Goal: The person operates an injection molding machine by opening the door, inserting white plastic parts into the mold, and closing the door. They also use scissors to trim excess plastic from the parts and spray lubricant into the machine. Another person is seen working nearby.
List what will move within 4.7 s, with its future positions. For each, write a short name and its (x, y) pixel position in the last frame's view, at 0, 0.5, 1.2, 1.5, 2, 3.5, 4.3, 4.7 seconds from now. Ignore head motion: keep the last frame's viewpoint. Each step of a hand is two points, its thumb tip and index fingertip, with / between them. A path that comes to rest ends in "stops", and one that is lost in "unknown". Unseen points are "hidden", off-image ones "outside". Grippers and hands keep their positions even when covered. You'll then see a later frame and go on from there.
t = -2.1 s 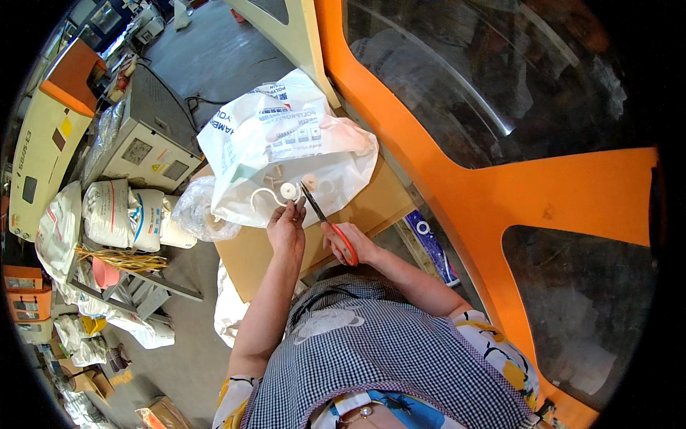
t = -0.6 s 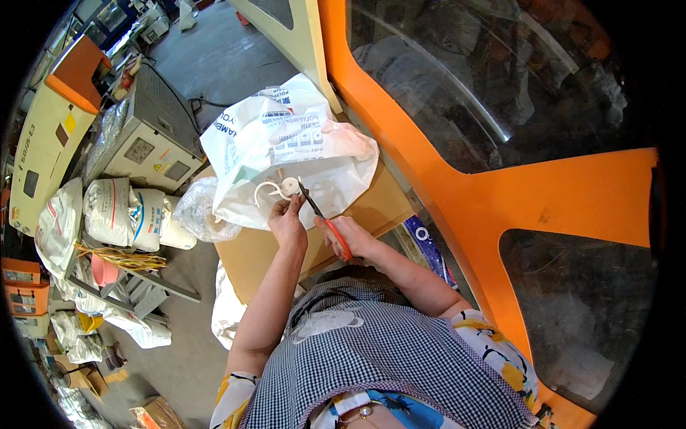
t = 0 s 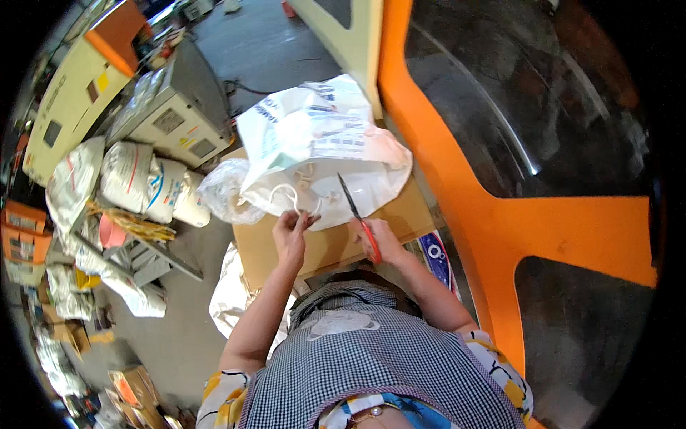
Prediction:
red-handled scissors: (362, 223) (318, 262) (301, 246) stops
white plastic runner with round molded parts: hidden hidden hidden hidden hidden (637, 202) (573, 349) (532, 401)
orange sliding machine door with two windows: (525, 225) (525, 225) (525, 225) (525, 225) (525, 225) (584, 118) (577, 305) (577, 305)
left hand: (302, 214)/(303, 217) (236, 325)/(228, 328) (271, 324)/(268, 324) (315, 298)/(314, 294) outside (525, 289)/(510, 295) (529, 374)/(543, 362) (523, 351)/(530, 349)
right hand: (350, 224)/(359, 244) (316, 268)/(333, 263) (326, 204)/(324, 203) (341, 224)/(335, 213) (448, 361)/(455, 356) (640, 210)/(636, 206) (553, 352)/(558, 348) (514, 411)/(521, 409)

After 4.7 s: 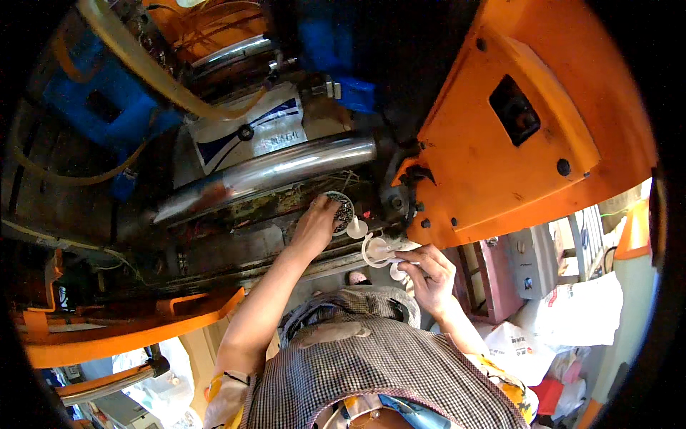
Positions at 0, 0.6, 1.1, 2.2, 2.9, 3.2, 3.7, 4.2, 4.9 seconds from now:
white plastic runner with round molded parts: (377, 250) (370, 235) (350, 212) (344, 204) (331, 201) (315, 195) stops
handful of small metal inserts: hidden hidden (317, 213) hidden (295, 214) (292, 211) (212, 215) (213, 243) (214, 242)
left hand: (335, 217)/(338, 204) (326, 208)/(329, 205) (308, 205)/(317, 200) (327, 215)/(325, 211) (293, 210)/(295, 216) (290, 210)/(295, 212) (194, 201)/(209, 192) (196, 227)/(214, 218) (197, 228)/(214, 220)
right hand: (403, 264)/(402, 253) (388, 250)/(386, 239) (371, 218)/(368, 211) (362, 210)/(358, 201) (338, 207)/(339, 195) (307, 223)/(298, 207) (199, 133)/(200, 131) (182, 72)/(184, 70) (178, 68)/(182, 69)

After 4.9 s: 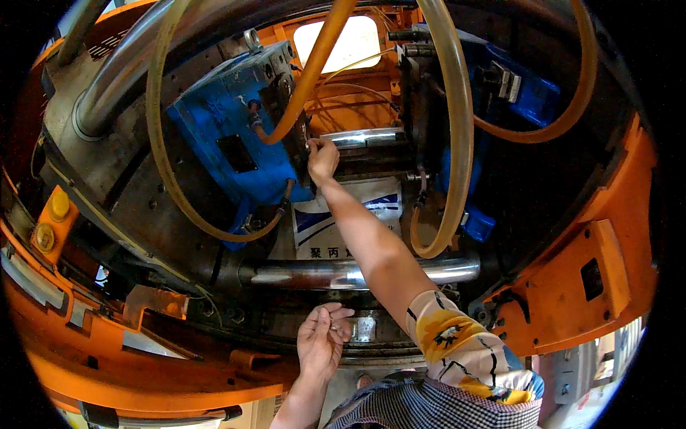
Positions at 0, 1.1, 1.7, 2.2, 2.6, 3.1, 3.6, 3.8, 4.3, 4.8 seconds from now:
handful of small metal inserts: (333, 325) (317, 303) (311, 306) (308, 304) (321, 319) (321, 321) (319, 326) (317, 329) (315, 313) (304, 315)
left hand: (321, 309)/(338, 306) (296, 288)/(312, 277) (294, 290)/(307, 277) (288, 290)/(301, 273) (305, 304)/(319, 290) (305, 307)/(320, 295) (303, 311)/(317, 299) (298, 313)/(315, 306) (289, 295)/(311, 286) (279, 297)/(299, 284)
right hand: (311, 141)/(314, 143) (317, 292)/(309, 281) (320, 299)/(318, 295) (315, 243)/(312, 239) (311, 131)/(314, 119) (308, 128)/(312, 116) (309, 129)/(309, 116) (301, 142)/(306, 120) (312, 296)/(306, 285) (298, 268)/(299, 267)

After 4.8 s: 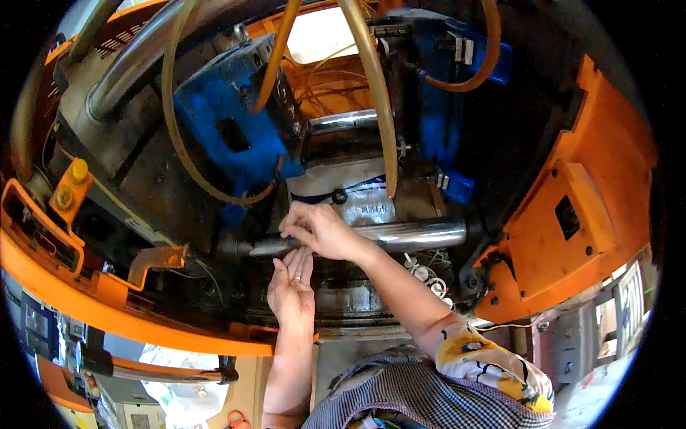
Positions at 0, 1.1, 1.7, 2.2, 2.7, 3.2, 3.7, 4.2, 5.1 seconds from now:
orange sliding machine door with two windows: (118, 327) (118, 327) (118, 327) (118, 327) (118, 327) (118, 327) (118, 327) (118, 327) (180, 325)
handful of small metal inserts: (297, 278) (305, 297) (304, 300) (295, 290) (297, 273) hidden hidden hidden hidden
left hand: (273, 259)/(292, 250) (289, 275)/(310, 273) (288, 282)/(307, 277) (278, 270)/(292, 271) (280, 266)/(297, 261) (295, 302)/(320, 300) (298, 310)/(323, 310) (297, 316)/(322, 313) (176, 364)/(183, 346)
right hand: (289, 229)/(290, 229) (287, 92)/(294, 80) (277, 103)/(290, 85) (266, 230)/(260, 221) (301, 267)/(296, 262) (285, 81)/(286, 77) (282, 72)/(286, 65) (278, 81)/(286, 64) (378, 338)/(386, 328)

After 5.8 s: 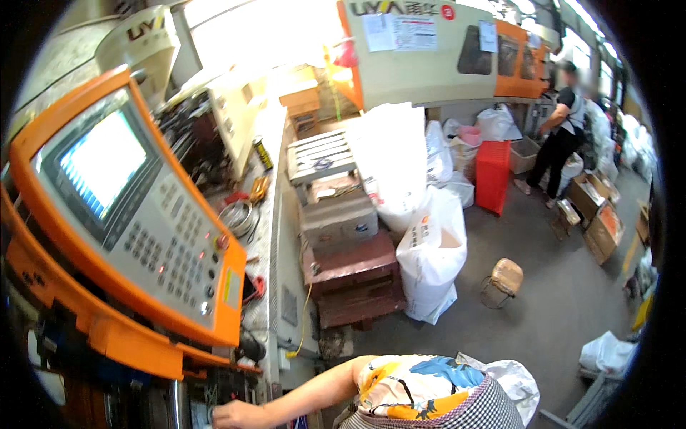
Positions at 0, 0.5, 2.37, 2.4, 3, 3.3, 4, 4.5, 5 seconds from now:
left hand: outside outside outside outside (475, 388)/(481, 383) (500, 368)/(508, 364) (556, 256)/(556, 253) (553, 238)/(550, 237) (556, 174)/(553, 172)
right hand: outside/(224, 427) (289, 404)/(284, 400) outside outside outside (520, 418)/(522, 416) (542, 362)/(541, 365) (599, 251)/(598, 251) (584, 227)/(581, 226)

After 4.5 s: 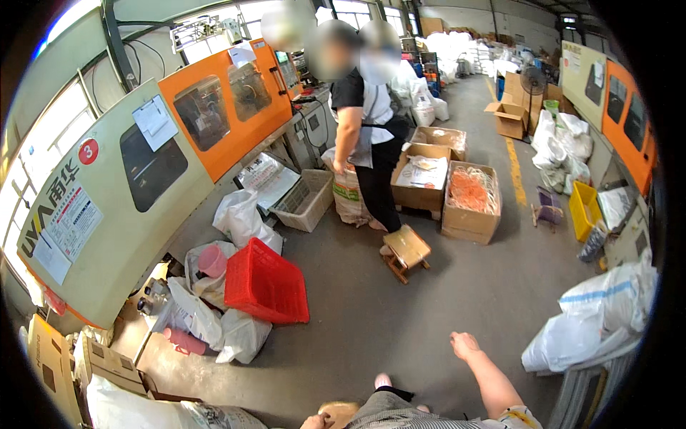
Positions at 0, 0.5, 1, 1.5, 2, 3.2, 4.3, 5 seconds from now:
orange sliding machine door with paper sheet: (227, 105) (227, 105) (227, 105) (227, 105) (227, 105) (227, 105) (231, 104) (203, 128)
left hand: (331, 423)/(330, 416) (304, 289)/(299, 286) (273, 268)/(268, 269) (266, 220)/(264, 223) (262, 185)/(260, 187) (273, 174)/(270, 177) (269, 88)/(270, 90) (248, 103)/(248, 105)
right hand: (452, 343)/(452, 339) (410, 302)/(406, 298) (327, 219)/(328, 219) (306, 190)/(307, 189) (297, 129)/(295, 124) (286, 88)/(285, 80) (307, 117)/(309, 114) (310, 112)/(309, 114)

